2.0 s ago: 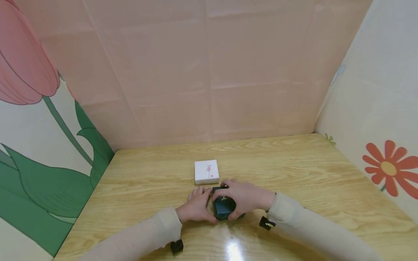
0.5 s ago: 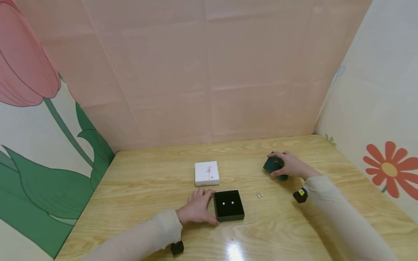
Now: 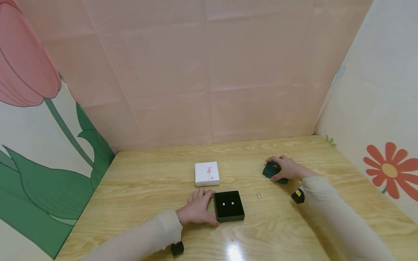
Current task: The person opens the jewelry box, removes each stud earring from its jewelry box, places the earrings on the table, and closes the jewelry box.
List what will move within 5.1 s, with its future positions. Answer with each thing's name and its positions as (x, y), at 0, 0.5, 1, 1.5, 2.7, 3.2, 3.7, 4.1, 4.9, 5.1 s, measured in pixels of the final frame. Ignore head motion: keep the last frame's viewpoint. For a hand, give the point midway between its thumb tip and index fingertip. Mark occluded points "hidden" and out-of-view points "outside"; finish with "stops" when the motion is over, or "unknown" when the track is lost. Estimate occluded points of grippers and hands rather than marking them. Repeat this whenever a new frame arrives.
small pearl stud earring: (233, 203) (233, 203) (233, 203) (233, 203) (233, 203) (234, 201) (248, 184) (256, 187) (255, 191) (255, 191)
right hand: (276, 171) (262, 163) (244, 183) (240, 203) (241, 204) (242, 202) (256, 186) (264, 188) (263, 191) (264, 191)

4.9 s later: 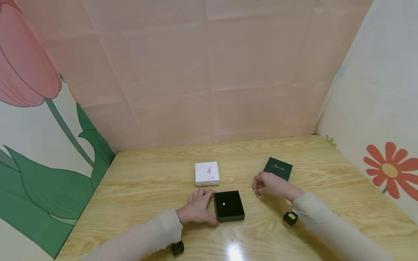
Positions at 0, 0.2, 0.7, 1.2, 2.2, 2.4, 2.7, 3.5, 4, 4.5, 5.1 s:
small pearl stud earring: (224, 204) (224, 204) (224, 204) (224, 204) (224, 204) (224, 204) (224, 204) (229, 195) (251, 182) (250, 186) (251, 187)
right hand: (263, 191) (264, 191) (263, 190) (251, 182) (231, 204) (231, 204) (231, 204) (236, 195) (258, 182) (259, 186) (259, 187)

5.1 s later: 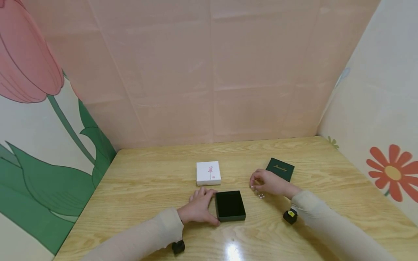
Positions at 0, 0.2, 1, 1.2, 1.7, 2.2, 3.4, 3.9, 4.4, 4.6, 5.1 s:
dark green jewelry box lid with gold lettering: (280, 170) (280, 170) (280, 170) (280, 170) (277, 171) (266, 172) (228, 206) (229, 207) (229, 207) (229, 206) (236, 200)
left hand: (227, 208) (227, 208) (227, 208) (227, 208) (227, 208) (227, 208) (227, 208) (226, 208) (229, 209) (229, 209) (235, 202)
right hand: (260, 187) (260, 188) (265, 172) (274, 161) (277, 169) (266, 170) (229, 206) (229, 209) (228, 208) (231, 208) (244, 201)

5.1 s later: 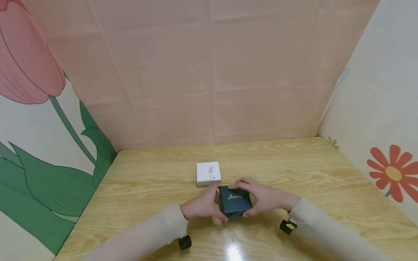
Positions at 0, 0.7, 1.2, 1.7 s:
dark green jewelry box lid with gold lettering: (235, 200) (243, 167) (242, 174) (242, 174)
left hand: (235, 202) (246, 171) (251, 179) (249, 180)
right hand: (243, 201) (251, 169) stops

